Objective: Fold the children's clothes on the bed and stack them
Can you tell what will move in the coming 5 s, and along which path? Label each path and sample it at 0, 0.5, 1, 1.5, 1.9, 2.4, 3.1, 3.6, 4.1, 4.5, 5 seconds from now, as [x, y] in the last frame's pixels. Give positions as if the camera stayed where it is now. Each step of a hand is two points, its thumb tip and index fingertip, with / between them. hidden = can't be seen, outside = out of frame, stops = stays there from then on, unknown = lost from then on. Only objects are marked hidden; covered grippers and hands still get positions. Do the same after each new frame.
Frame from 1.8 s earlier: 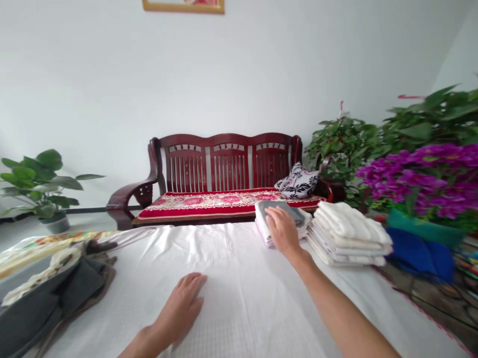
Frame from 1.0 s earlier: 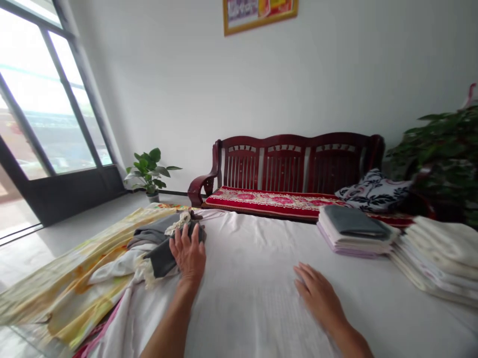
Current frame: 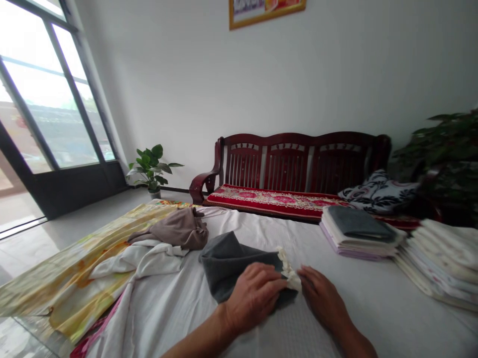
gray children's pants with cream lace cuffs: [238, 263] [249, 277] [270, 265] [265, 276] [322, 269] [320, 277] [297, 266] [290, 264] [292, 266] [280, 265] [272, 265]
left hand: [277, 295]/[288, 282] [229, 249]/[223, 243] [273, 291]/[275, 292] [300, 339]/[303, 340] [271, 291]/[280, 279] [270, 286]/[274, 282] [249, 253]/[250, 252] [251, 260]/[249, 248] [274, 275]/[274, 273] [246, 249]/[249, 256] [241, 250]/[240, 249]
right hand: [302, 277]/[297, 271] [299, 280]/[290, 267] [323, 269]/[315, 264] [294, 288]/[287, 268] [350, 266]/[327, 260] [355, 271]/[347, 267] [355, 277]/[353, 264] [337, 268]/[334, 263] [325, 270]/[321, 263] [317, 278]/[304, 271] [308, 280]/[299, 269]

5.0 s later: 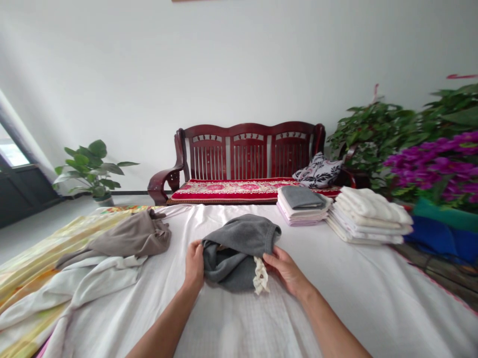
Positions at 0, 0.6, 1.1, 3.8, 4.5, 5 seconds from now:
gray children's pants with cream lace cuffs: [239, 249] [236, 249] [239, 242] [285, 271] [249, 260] [250, 259]
left hand: [204, 242]/[204, 242] [209, 240]/[211, 242] [193, 241]/[194, 241] [250, 247]/[252, 247] [174, 236]/[173, 229] [187, 226]/[184, 226]
right hand: [263, 254]/[258, 247] [255, 299]/[245, 255] [291, 253]/[279, 243] [342, 250]/[335, 242] [317, 254]/[312, 255] [305, 255]/[299, 251]

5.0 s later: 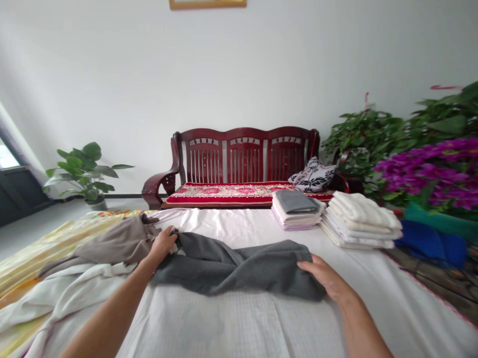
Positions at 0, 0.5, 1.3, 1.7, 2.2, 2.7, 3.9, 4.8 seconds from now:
gray children's pants with cream lace cuffs: [243, 266] [250, 258] [254, 249] [254, 255] [252, 258] [254, 269] [254, 266] [256, 265]
left hand: [179, 231]/[177, 231] [173, 232]/[176, 225] [185, 226]/[188, 221] [183, 259]/[187, 252] [161, 255]/[162, 258] [180, 247]/[180, 250] [197, 222]/[197, 213] [203, 220]/[201, 219]
right hand: [297, 261]/[292, 256] [311, 250]/[304, 248] [310, 250]/[307, 240] [311, 249]/[307, 244] [313, 256]/[308, 245] [307, 252]/[308, 240] [307, 250]/[313, 241] [304, 251]/[304, 246]

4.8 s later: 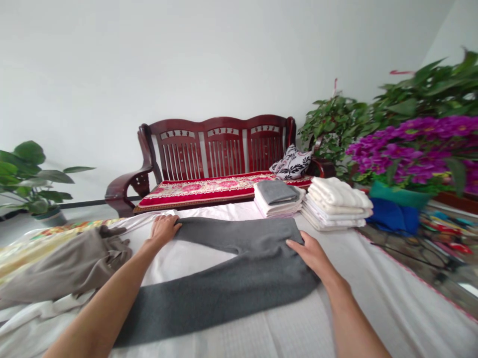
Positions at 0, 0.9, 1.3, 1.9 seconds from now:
left hand: [180, 222]/[178, 222] [258, 312]/[265, 313] [257, 297]/[260, 272] [251, 332]/[266, 307]
right hand: [288, 241]/[288, 235] [291, 260]/[282, 260] [278, 258]/[269, 253] [283, 264]/[280, 266]

